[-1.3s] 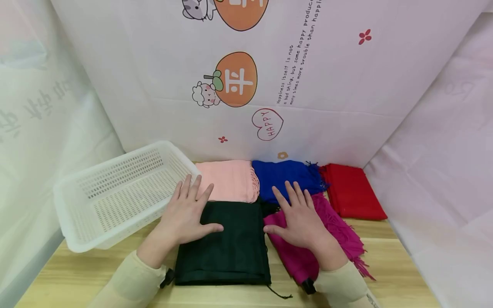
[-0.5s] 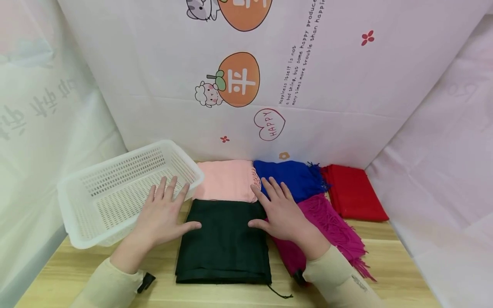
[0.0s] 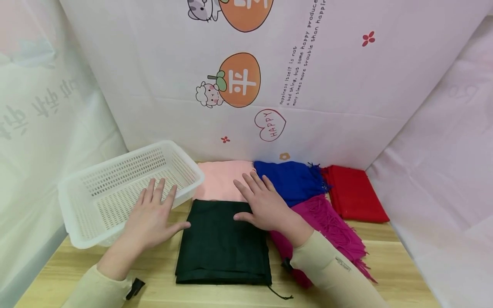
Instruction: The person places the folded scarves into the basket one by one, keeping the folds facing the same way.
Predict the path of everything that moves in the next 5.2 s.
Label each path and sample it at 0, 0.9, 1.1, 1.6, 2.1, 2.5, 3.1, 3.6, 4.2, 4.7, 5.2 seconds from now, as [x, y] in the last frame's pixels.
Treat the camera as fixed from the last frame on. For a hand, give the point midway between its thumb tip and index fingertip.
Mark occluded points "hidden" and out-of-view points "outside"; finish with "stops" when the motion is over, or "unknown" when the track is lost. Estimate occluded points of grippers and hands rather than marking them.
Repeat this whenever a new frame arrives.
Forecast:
left hand: [186, 205] [176, 205] [176, 205] [175, 204] [174, 202] [173, 201] [171, 201] [171, 201] [171, 202] [170, 204] [167, 206]
right hand: [240, 199] [217, 191] unknown

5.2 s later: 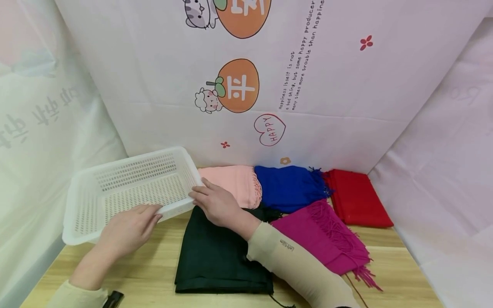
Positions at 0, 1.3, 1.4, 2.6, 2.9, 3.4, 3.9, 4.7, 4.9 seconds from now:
left hand: [166, 212] [158, 212] [157, 212] [151, 215] [149, 216] [145, 221] [140, 225] [137, 230] [136, 230]
right hand: [196, 198] [191, 205] [191, 206] [185, 214] [184, 216] [181, 220] [178, 223] [177, 227] [176, 228]

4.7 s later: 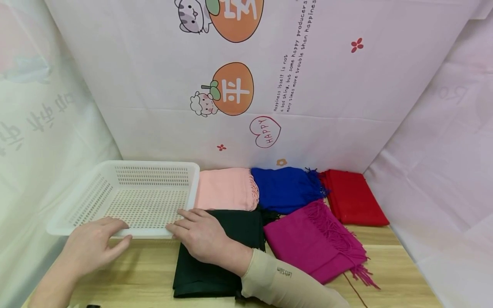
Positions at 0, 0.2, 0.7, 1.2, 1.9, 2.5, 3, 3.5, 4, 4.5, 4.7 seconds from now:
left hand: [133, 235] [133, 235] [132, 235] [132, 234] [131, 232] [146, 224] [168, 220] [184, 224] [195, 227] [205, 230] [210, 230]
right hand: [174, 231] [174, 232] [174, 231] [172, 232] [171, 231] [181, 230] [198, 228] [217, 224] [230, 225] [236, 225] [238, 226]

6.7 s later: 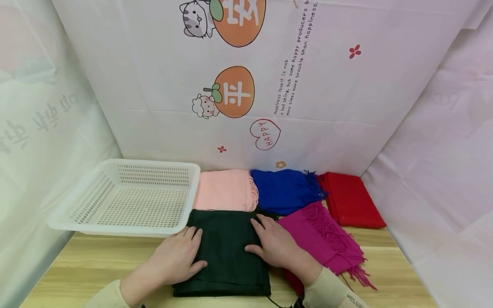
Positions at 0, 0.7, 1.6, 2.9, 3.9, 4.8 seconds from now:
left hand: [209, 247] [203, 251] [198, 248] [200, 244] [201, 239] [202, 239]
right hand: [254, 233] [257, 232] [262, 241] [257, 242] [253, 238] [251, 237]

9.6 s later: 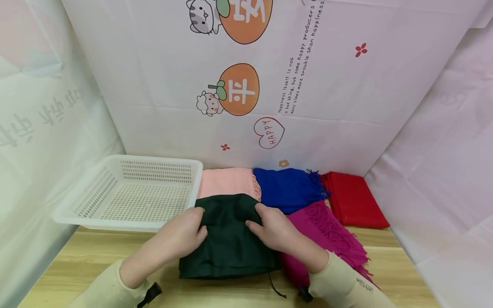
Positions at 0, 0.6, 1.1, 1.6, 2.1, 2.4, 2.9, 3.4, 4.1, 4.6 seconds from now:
dark green folded scarf: [228, 235] [227, 229] [224, 221] [215, 213] [205, 207] [200, 205] [193, 203] [185, 201] [175, 198] [168, 196]
left hand: [208, 223] [207, 219] [205, 211] [196, 202] [189, 193] [184, 190] [177, 189] [170, 185] [163, 181] [157, 180]
right hand: [255, 221] [255, 214] [252, 206] [242, 200] [234, 194] [229, 191] [221, 187] [213, 184] [204, 180] [196, 177]

